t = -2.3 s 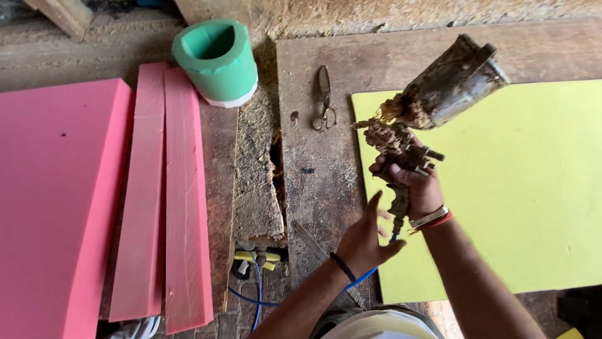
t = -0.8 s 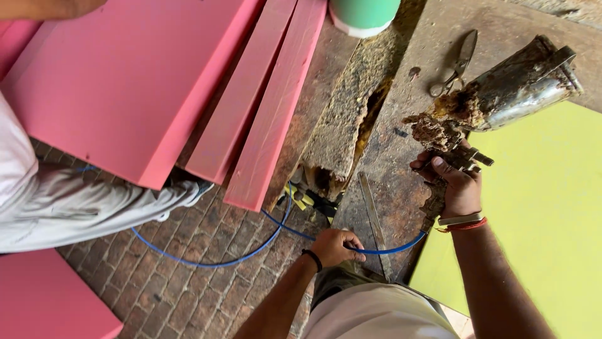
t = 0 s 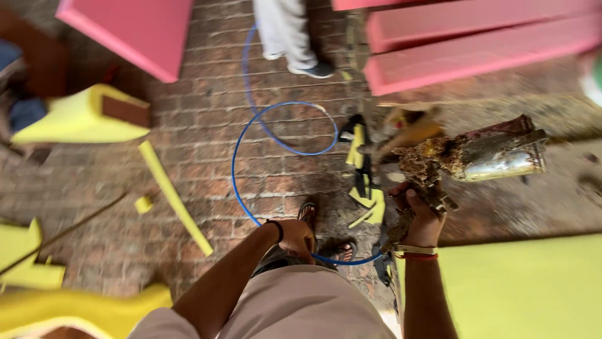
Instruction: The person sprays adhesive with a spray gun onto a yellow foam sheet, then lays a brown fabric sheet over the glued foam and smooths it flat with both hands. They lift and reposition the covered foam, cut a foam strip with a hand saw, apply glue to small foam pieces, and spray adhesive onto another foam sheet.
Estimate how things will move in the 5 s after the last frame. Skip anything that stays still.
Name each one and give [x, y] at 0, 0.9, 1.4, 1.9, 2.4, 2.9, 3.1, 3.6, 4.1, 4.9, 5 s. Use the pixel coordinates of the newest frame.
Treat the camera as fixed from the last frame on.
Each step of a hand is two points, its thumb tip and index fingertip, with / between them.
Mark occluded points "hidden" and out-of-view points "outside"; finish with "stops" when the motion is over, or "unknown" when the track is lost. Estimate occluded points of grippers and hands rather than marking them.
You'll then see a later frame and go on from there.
glue-crusted metal spray gun: [442, 162] [133, 144] [167, 184] [159, 198] [139, 192] [141, 192] [143, 191] [143, 196] [148, 197] stops
blue air hose: [246, 209] [119, 248] [177, 239] [190, 237] [197, 250] stops
long yellow foam strip: [175, 200] [175, 200] [175, 200] [172, 192] [154, 194] [154, 197] [153, 198] stops
left hand: [309, 265]/[304, 254] [169, 245]/[169, 244] [191, 243]/[192, 246] [202, 232]/[195, 237] [161, 221]/[160, 219] [159, 224]/[147, 214] [150, 231]/[146, 216] [148, 224]/[143, 215] [153, 219]/[150, 216] [144, 222]/[143, 221] [144, 223]/[145, 222]
right hand: [409, 193]/[413, 185] [138, 170]/[139, 163] [180, 200]/[177, 200] [178, 205]/[175, 206] [160, 202]/[156, 203] [162, 201]/[158, 202] [163, 200]/[160, 201] [163, 206]/[161, 207] [167, 207]/[165, 208] stops

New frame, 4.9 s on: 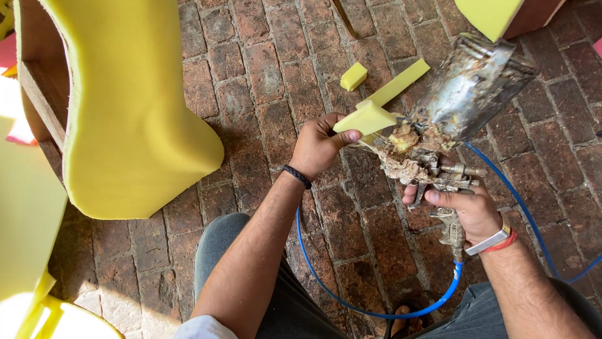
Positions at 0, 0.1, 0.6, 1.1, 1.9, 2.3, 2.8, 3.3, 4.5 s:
glue-crusted metal spray gun: [435, 137] [432, 139] [421, 145] [444, 136] [441, 138] stops
blue air hose: [318, 281] [318, 277] [316, 267] [317, 267] [317, 284] [314, 289] [314, 290] [313, 296] outside
long yellow foam strip: [372, 111] [369, 113] [350, 106] [373, 120] [393, 150] [395, 149] [390, 146] [396, 141] [386, 126]
left hand: [359, 134]/[358, 127] [354, 134]/[352, 128] [335, 127]/[329, 123] [351, 156]/[366, 146] [377, 185]/[381, 146] [379, 169]/[380, 155] [387, 186]/[383, 145] [377, 159]/[382, 143] [372, 139]/[377, 134]

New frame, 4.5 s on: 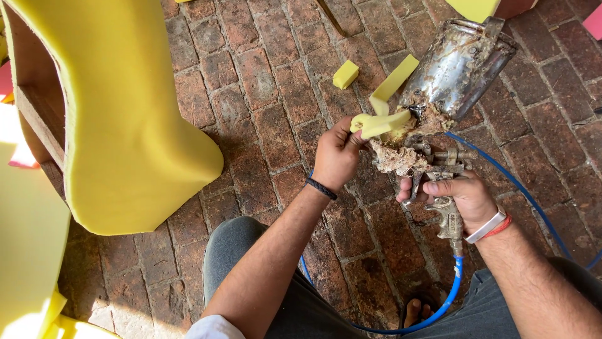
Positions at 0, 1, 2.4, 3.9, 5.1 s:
glue-crusted metal spray gun: [433, 122] [426, 139] [446, 115] [396, 149] [398, 147]
blue air hose: [376, 331] [322, 275] [322, 161] [319, 267] [315, 260]
long yellow foam strip: [381, 118] [370, 116] [391, 129] [356, 168] [357, 166]
left hand: [367, 130]/[372, 126] [352, 137]/[360, 138] [379, 150]/[383, 125] [352, 155]/[351, 148] [358, 162]/[360, 156]
right hand: [428, 185]/[411, 172] [423, 188]/[411, 166] [430, 177]/[414, 165] [399, 190]/[396, 168] [407, 188]/[399, 178]

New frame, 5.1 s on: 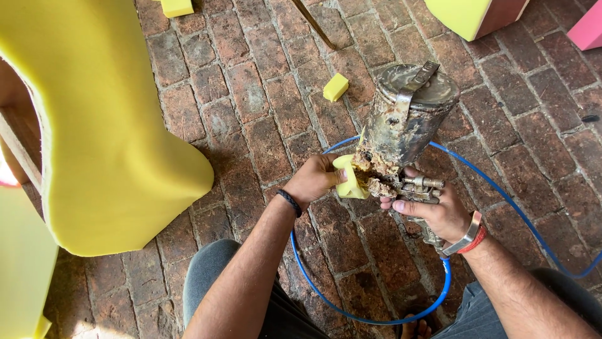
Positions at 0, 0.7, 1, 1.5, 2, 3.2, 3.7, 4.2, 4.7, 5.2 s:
glue-crusted metal spray gun: [388, 160] [376, 155] [377, 154] [410, 157] [421, 141] [492, 122] outside hidden hidden hidden
blue air hose: [306, 278] [304, 285] [304, 286] [289, 235] [286, 247] [400, 320] [315, 188] hidden hidden hidden
long yellow foam strip: [348, 179] [331, 156] [328, 155] [285, 164] [315, 142] [278, 138] [278, 138] [278, 138] hidden hidden
left hand: [349, 176]/[350, 169] [326, 164]/[322, 149] [322, 157]/[316, 144] [248, 125]/[245, 121] [291, 131]/[294, 126] [339, 162]/[366, 123] [390, 169]/[390, 153] unknown
right hand: [398, 202]/[389, 192] [387, 199]/[380, 186] [389, 200]/[381, 187] [413, 202]/[403, 183] [417, 193]/[406, 173] [477, 177]/[441, 154] [588, 170]/[582, 138] unknown

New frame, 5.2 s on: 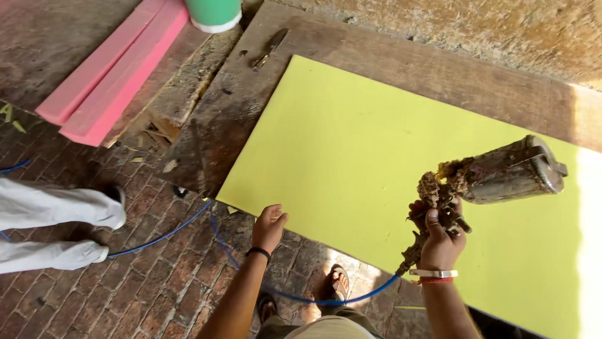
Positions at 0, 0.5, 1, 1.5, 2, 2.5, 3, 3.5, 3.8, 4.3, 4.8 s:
glue-crusted metal spray gun: [456, 184] [387, 178] [342, 118] [327, 94] [354, 87] [449, 118] [560, 169] outside outside outside outside
blue air hose: [230, 256] [150, 254] [169, 226] [154, 215] [166, 219] [230, 235] [286, 251] [447, 283] [525, 315] [495, 316] [504, 335]
left hand: [289, 210]/[282, 201] [274, 214]/[265, 196] [258, 217]/[267, 233] [222, 230]/[219, 232] [240, 229]/[235, 231] [304, 246]/[298, 245] [371, 259]/[360, 260] [439, 271]/[422, 272] [516, 307]/[497, 305] [479, 314]/[459, 314] [494, 329]/[471, 317]
right hand: [434, 211]/[451, 194] [367, 204]/[384, 190] [323, 142]/[332, 134] [310, 122]/[317, 120] [336, 113]/[342, 111] [428, 142]/[432, 141] [527, 187]/[531, 187] outside outside outside outside

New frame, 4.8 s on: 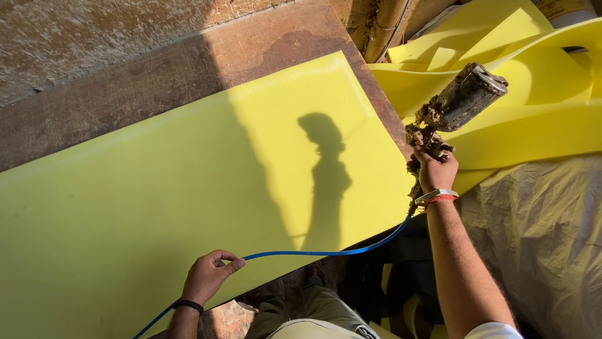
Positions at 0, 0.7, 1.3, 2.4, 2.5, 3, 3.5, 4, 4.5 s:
glue-crusted metal spray gun: [440, 121] [462, 221] [248, 256] outside outside [32, 251] [41, 306] outside outside
blue air hose: [263, 254] [268, 305] outside outside outside outside outside outside outside
left hand: [243, 263]/[235, 264] [253, 309]/[244, 295] outside outside outside outside outside outside outside
right hand: [419, 146]/[423, 147] [443, 248]/[445, 246] [250, 287]/[254, 284] outside outside [36, 289]/[48, 263] outside/[54, 319] outside outside

